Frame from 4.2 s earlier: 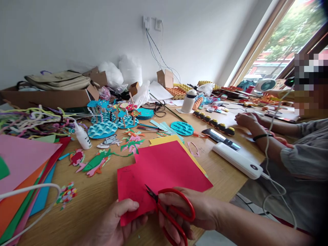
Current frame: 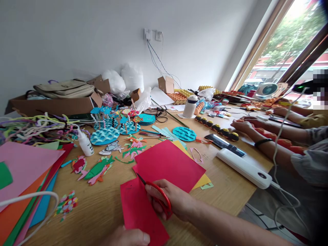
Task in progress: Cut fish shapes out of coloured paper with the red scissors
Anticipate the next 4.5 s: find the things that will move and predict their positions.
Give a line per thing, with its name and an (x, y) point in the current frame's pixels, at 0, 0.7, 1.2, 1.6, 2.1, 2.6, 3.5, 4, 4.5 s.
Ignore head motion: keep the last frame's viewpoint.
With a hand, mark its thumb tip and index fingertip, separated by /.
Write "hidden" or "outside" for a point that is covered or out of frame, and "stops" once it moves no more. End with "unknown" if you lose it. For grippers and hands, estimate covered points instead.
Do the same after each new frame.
red scissors: (153, 189) (152, 148) (155, 151) (154, 151) (155, 149) (152, 151) (161, 143) (182, 134) (166, 140)
large red paper sheet: (169, 169) (167, 178) (168, 174) (170, 171) (173, 171) (174, 175) (180, 160) (196, 147) (170, 124)
small red paper piece with fish outline: hidden (115, 175) (116, 164) (131, 159) (122, 151) (131, 146) (132, 145) (129, 149) (137, 151)
right hand: (144, 184)/(152, 203) (154, 154)/(153, 151) (158, 153)/(157, 152) (155, 154)/(155, 154) (157, 153)/(156, 152) (152, 154)/(152, 151) (159, 147)/(158, 146) (170, 140)/(169, 138) (159, 144)/(159, 141)

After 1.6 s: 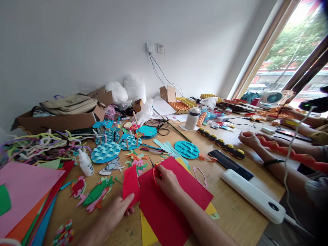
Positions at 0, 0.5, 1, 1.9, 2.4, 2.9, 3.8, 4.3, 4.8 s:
red scissors: (155, 172) (157, 170) (153, 171) (163, 165) (184, 156) (168, 164) (152, 153) (149, 148) (144, 175)
large red paper sheet: (172, 201) (174, 203) (175, 205) (181, 204) (200, 197) (182, 180) stops
small red paper piece with fish outline: (131, 185) (122, 176) (131, 168) (132, 169) (129, 174) (138, 177) (127, 167) (125, 162) (106, 157)
left hand: (138, 193)/(136, 204) (132, 181)/(134, 180) (140, 172)/(143, 174) (141, 171)/(146, 173) (137, 179)/(137, 178) (141, 188)/(141, 183) (123, 172)/(123, 166) (119, 167)/(121, 162) (112, 161)/(107, 163)
right hand: (157, 175)/(157, 175) (158, 174)/(158, 173) (153, 175)/(153, 170) (160, 169)/(159, 167) (172, 162)/(171, 158) (160, 168)/(160, 165) (140, 158)/(144, 153) (137, 152)/(142, 149) (137, 169)/(142, 180)

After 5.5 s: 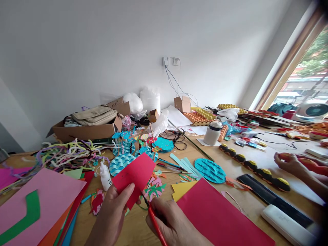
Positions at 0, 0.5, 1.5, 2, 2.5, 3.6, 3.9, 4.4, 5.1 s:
red scissors: (153, 216) (154, 217) (155, 216) (155, 217) (156, 217) (157, 214) (158, 214) (158, 215) (160, 220)
small red paper piece with fish outline: (134, 178) (136, 179) (137, 184) (138, 184) (140, 186) (142, 189) (142, 191) (142, 192) (141, 201)
left hand: (136, 183)/(136, 182) (135, 185)/(136, 178) (141, 189)/(141, 186) (143, 189)/(142, 183) (146, 193)/(145, 187) (147, 192)/(148, 185) (149, 194)/(150, 187) (145, 191)/(144, 177) (143, 195)/(147, 188)
right hand: (148, 214)/(155, 224) (147, 212)/(158, 226) (149, 213)/(157, 231) (148, 214)/(159, 229) (149, 212)/(159, 229) (154, 211)/(159, 230) (154, 213)/(161, 231) (153, 215)/(163, 233) (155, 223)/(164, 243)

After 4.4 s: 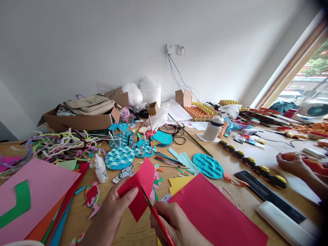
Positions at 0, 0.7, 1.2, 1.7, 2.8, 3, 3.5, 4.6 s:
red scissors: (154, 212) (156, 217) (156, 220) (156, 223) (159, 232) (159, 233) (159, 230) (160, 228)
small red paper piece with fish outline: (138, 187) (136, 197) (136, 200) (137, 204) (139, 213) (139, 214) (139, 214) (137, 217)
left hand: (141, 187)/(140, 172) (139, 191)/(143, 183) (140, 195)/(145, 187) (143, 199)/(149, 183) (146, 208)/(153, 193) (147, 209)/(154, 197) (147, 206)/(151, 193) (145, 205)/(150, 195)
right hand: (149, 212)/(159, 230) (151, 220)/(159, 240) (147, 226)/(163, 239) (148, 226)/(163, 242) (152, 236)/outside (153, 237)/outside (152, 235)/outside (153, 228)/outside

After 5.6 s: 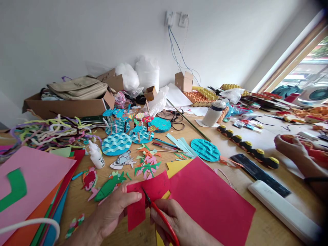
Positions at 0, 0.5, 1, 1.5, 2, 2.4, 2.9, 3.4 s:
red scissors: (155, 207) (155, 216) (155, 214) (157, 220) (169, 178) (156, 157) (153, 149) (155, 149)
small red paper piece with fish outline: (136, 204) (136, 214) (137, 217) (134, 227) (132, 197) (135, 167) (132, 155) (134, 155)
left hand: (145, 194)/(151, 182) (148, 200)/(155, 189) (147, 205)/(156, 191) (146, 220)/(150, 218) (135, 188)/(134, 196) (142, 156)/(137, 155) (139, 147)/(138, 147) (142, 151)/(140, 148)
right hand: (148, 208)/(157, 226) (147, 222)/(159, 236) (147, 218)/(156, 235) (151, 225)/(163, 238) (161, 189)/(165, 186) (145, 170)/(148, 163) (139, 159)/(146, 152) (138, 159)/(146, 152)

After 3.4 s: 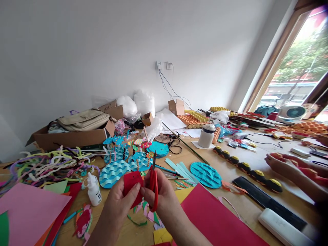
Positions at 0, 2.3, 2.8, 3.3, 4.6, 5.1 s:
red scissors: (153, 179) (161, 188) (155, 199) (168, 183) (153, 184) (162, 195)
small red paper piece with fish outline: (133, 187) (136, 201) (131, 217) (145, 195) (128, 195) (123, 194)
right hand: (137, 191)/(145, 183) (143, 198)/(149, 190) (136, 217)/(143, 200) (149, 195)/(157, 183) (140, 195)/(147, 188) unknown

